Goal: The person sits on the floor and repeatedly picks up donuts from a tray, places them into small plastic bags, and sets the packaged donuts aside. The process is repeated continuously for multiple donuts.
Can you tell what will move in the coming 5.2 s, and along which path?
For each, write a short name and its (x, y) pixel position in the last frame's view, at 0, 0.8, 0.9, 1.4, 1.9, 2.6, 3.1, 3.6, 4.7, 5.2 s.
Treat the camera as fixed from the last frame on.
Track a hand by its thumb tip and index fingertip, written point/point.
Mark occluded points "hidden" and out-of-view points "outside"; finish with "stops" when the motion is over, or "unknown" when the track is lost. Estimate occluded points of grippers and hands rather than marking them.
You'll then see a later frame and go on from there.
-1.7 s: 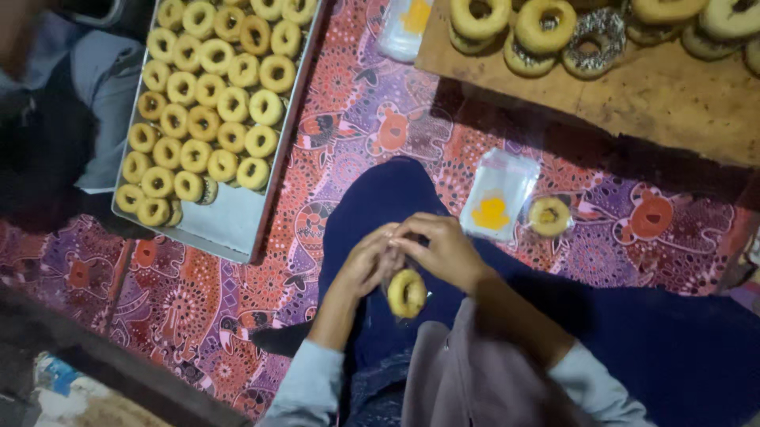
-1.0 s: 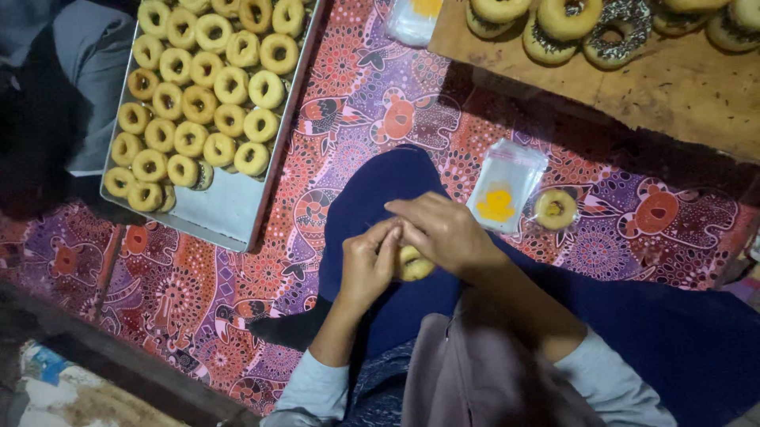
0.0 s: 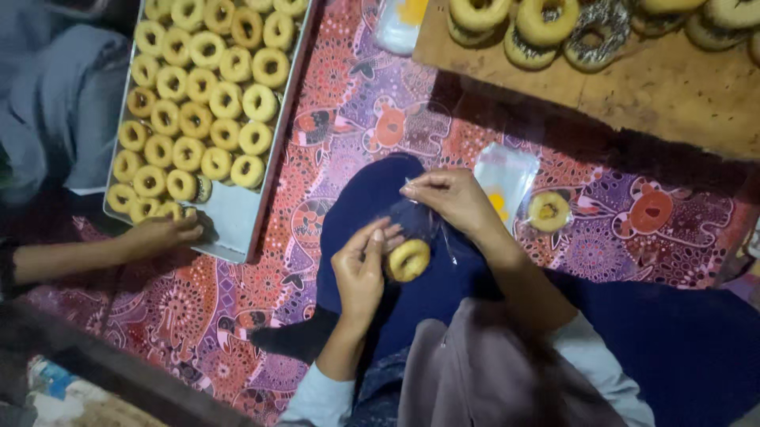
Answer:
yellow donut in clear bag: (407, 260) (381, 212) (367, 198) (556, 203) hidden hidden hidden hidden (572, 223) (572, 223)
chocolate sprinkle donut: (596, 33) (596, 33) (596, 33) (596, 33) (596, 33) (596, 33) (573, 152) (534, 134) (425, 240) (432, 239)
clear bag with yellow logo: hidden hidden hidden hidden (519, 167) (492, 126) (457, 105) (530, 116) (428, 233) (433, 231)
left hand: (375, 229)/(384, 217) (353, 214)/(357, 213) (347, 222)/(351, 230) (506, 180)/(505, 162) (523, 164)/(518, 140) (493, 102)/(475, 81) (422, 89)/(448, 77) (521, 188)/(504, 133) (413, 219)/(420, 214) (417, 213)/(424, 209)
right hand: (424, 179)/(420, 173) (403, 202)/(400, 201) (405, 203)/(410, 203) (569, 191)/(571, 185) (537, 168)/(535, 158) (542, 132)/(554, 118) (557, 174)/(585, 133) (513, 157)/(554, 112) (483, 180)/(480, 152) (455, 212)/(456, 203)

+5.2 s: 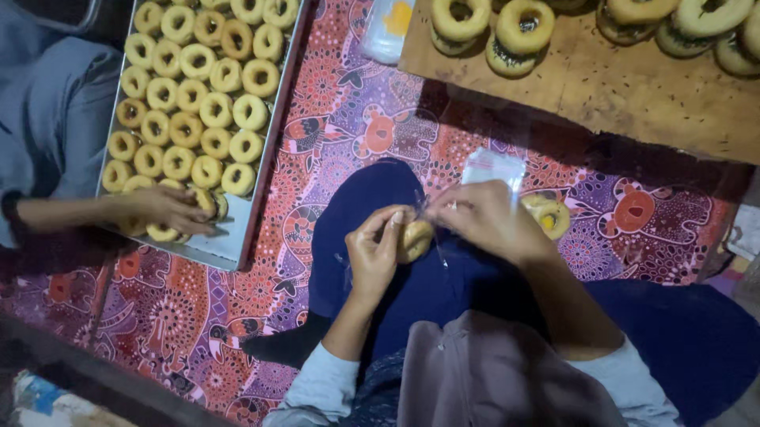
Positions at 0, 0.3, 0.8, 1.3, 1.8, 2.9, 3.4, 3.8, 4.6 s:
yellow donut in clear bag: (547, 218) (547, 218) (547, 218) (547, 218) (547, 218) (673, 232) hidden hidden hidden
yellow donut in clear bag: (533, 208) (533, 208) (533, 208) (533, 208) (533, 208) (621, 228) hidden hidden hidden
chocolate sprinkle donut: (413, 240) (415, 235) (411, 236) (404, 250) (411, 231) (652, 227) hidden hidden hidden
clear bag with yellow logo: (414, 232) (418, 229) (414, 230) (404, 244) (405, 231) (623, 223) hidden hidden hidden
clear bag with yellow logo: hidden hidden hidden hidden hidden hidden hidden (491, 183) (472, 112)
left hand: (398, 215)/(405, 211) (402, 219)/(409, 213) (394, 218)/(402, 212) (357, 220)/(371, 213) (379, 233)/(382, 241) (580, 242)/(578, 233) (473, 152)/(469, 146) (499, 183)/(492, 181) (459, 144)/(444, 118)
right hand: (435, 213)/(436, 204) (435, 201)/(435, 200) (446, 209)/(446, 197) (411, 231)/(396, 219) (432, 224)/(432, 228) (627, 235)/(650, 217) outside (755, 286)/outside (481, 164)/(477, 136)

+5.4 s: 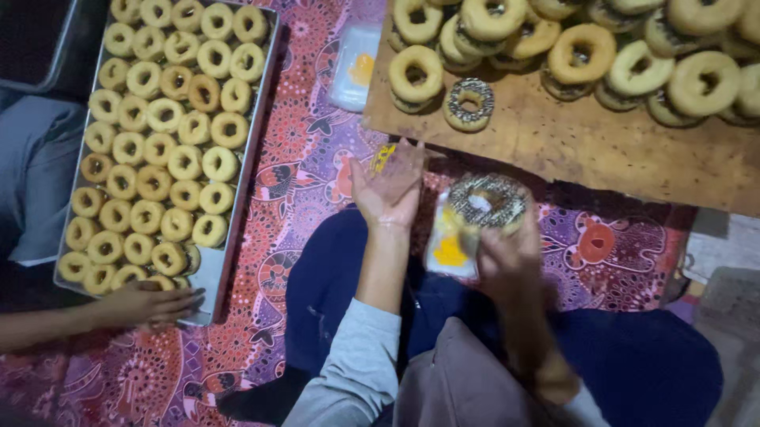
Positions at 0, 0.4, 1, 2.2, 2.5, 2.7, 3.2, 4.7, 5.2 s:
chocolate sprinkle donut: (486, 203) (432, 204) (405, 244) (383, 289) (378, 300) (371, 292) (381, 300) (387, 268) (517, 242)
clear bag with yellow logo: (387, 160) (415, 182) (400, 232) (384, 279) (380, 290) (372, 275) (384, 291) (387, 268) (517, 242)
left hand: (350, 160)/(393, 145) (398, 188)/(427, 158) (429, 293)/(422, 264) (361, 277)/(361, 261) (354, 278)/(358, 265) (355, 277)/(356, 262) (355, 281)/(357, 266) (371, 280)/(370, 284) (453, 180)/(441, 179)
right hand: (471, 218)/(493, 172) (436, 231)/(455, 185) (422, 248)/(418, 217) (378, 287)/(366, 265) (428, 237)/(424, 211) (387, 289)/(383, 275) (408, 257)/(407, 238) (416, 268)/(419, 265) (519, 228)/(532, 216)

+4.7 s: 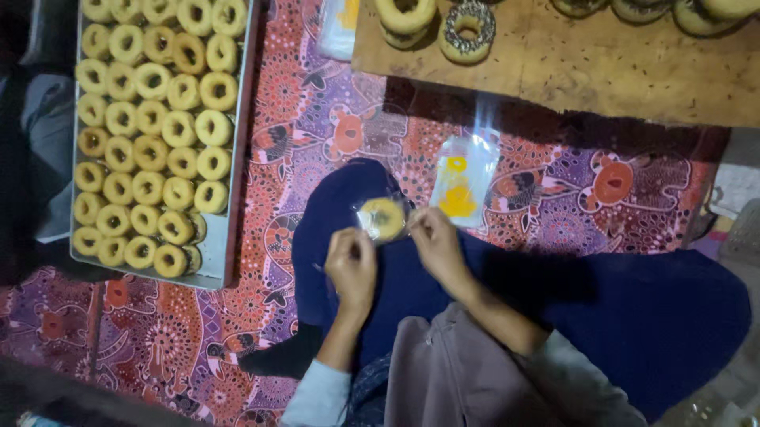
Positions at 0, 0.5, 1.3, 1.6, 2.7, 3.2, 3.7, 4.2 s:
chocolate sprinkle donut: (381, 218) (515, 180) (520, 182) stops
chocolate sprinkle donut: (467, 31) (467, 31) (467, 31) (467, 31) (383, 109) (399, 137) (390, 185) (354, 260)
clear bag with yellow logo: (381, 218) (516, 177) (518, 182) stops
clear bag with yellow logo: hidden hidden (449, 152) (442, 178) (363, 85) (379, 111) (373, 171) (361, 241)
left hand: (366, 230)/(365, 235) (446, 126)/(434, 127) (436, 142)/(433, 127) (429, 140)/(427, 126) (336, 92)/(358, 75) (364, 130)/(362, 90) (400, 210)/(393, 194) (336, 228)/(342, 223)
right hand: (412, 217)/(415, 214) (516, 165)/(529, 150) (468, 141)/(461, 134) (454, 155)/(444, 132) (386, 147)/(399, 93) (396, 166)/(415, 115) (416, 198)/(406, 160) (357, 246)/(353, 236)

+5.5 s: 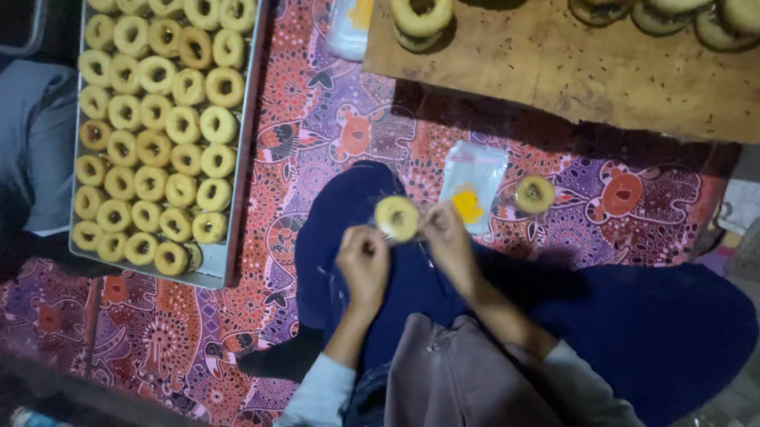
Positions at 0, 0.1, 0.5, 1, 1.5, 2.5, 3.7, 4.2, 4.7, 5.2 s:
chocolate sprinkle donut: (397, 218) (475, 199) (532, 190) (535, 204) stops
chocolate sprinkle donut: (422, 9) (422, 9) (422, 9) (422, 9) (422, 9) (436, 171) (367, 275) (378, 274) (369, 288) (365, 260)
clear bag with yellow logo: (397, 218) (475, 199) (527, 192) (535, 204) stops
clear bag with yellow logo: hidden hidden hidden (458, 153) (437, 170) (341, 151) (365, 260) (378, 263) (371, 280) (364, 260)
left hand: (382, 229)/(380, 238) (449, 202)/(445, 201) (469, 184)/(472, 177) (431, 146)/(430, 135) (413, 175)/(411, 173) (313, 154)/(338, 133) (353, 236)/(357, 227) (354, 242)/(363, 232) (348, 265)/(353, 253) (326, 246)/(336, 241)
right hand: (428, 216)/(434, 212) (491, 193)/(492, 185) (528, 175)/(553, 157) (470, 166)/(493, 132) (468, 198)/(463, 180) (417, 189)/(433, 123) (362, 262)/(357, 253) (409, 205)/(406, 182) (415, 241)/(415, 219) (378, 234)/(368, 228)

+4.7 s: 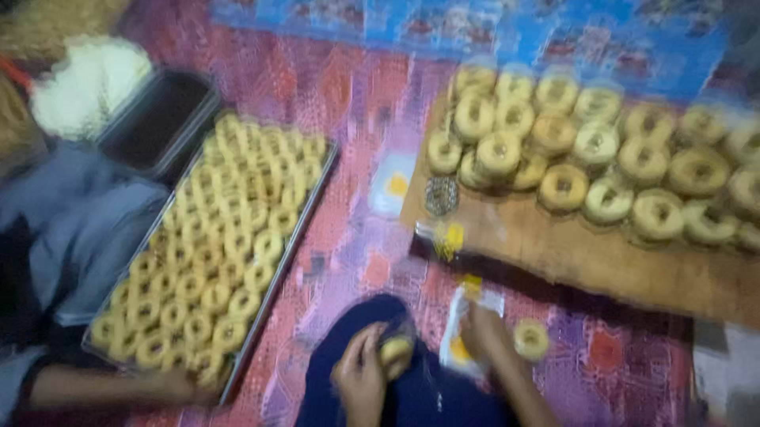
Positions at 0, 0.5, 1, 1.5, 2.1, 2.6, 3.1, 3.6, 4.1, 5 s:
chocolate sprinkle donut: (530, 340) (530, 340) (530, 340) (644, 294) outside hidden hidden hidden hidden hidden
chocolate sprinkle donut: (395, 352) (391, 328) (444, 315) (533, 277) outside hidden hidden hidden hidden hidden
clear bag with yellow logo: (530, 340) (530, 340) (530, 340) (642, 294) outside hidden hidden hidden hidden hidden
clear bag with yellow logo: (398, 345) (391, 328) (444, 315) (534, 277) outside hidden hidden hidden hidden hidden
clear bag with yellow logo: (471, 286) (471, 286) (471, 286) (471, 286) (471, 286) (471, 286) (471, 286) (527, 264) (513, 280) (407, 177)
left hand: (379, 327)/(385, 317) (359, 309)/(368, 306) (431, 324)/(430, 328) (524, 263)/(519, 267) (759, 411)/(752, 412) (414, 244)/(402, 247) (479, 252)/(481, 242) (491, 280)/(487, 264) (482, 266)/(482, 260) (405, 209)/(394, 192)
right hand: (437, 319)/(438, 299) (406, 305)/(397, 299) (464, 321)/(462, 316) (539, 272)/(538, 267) outside unknown

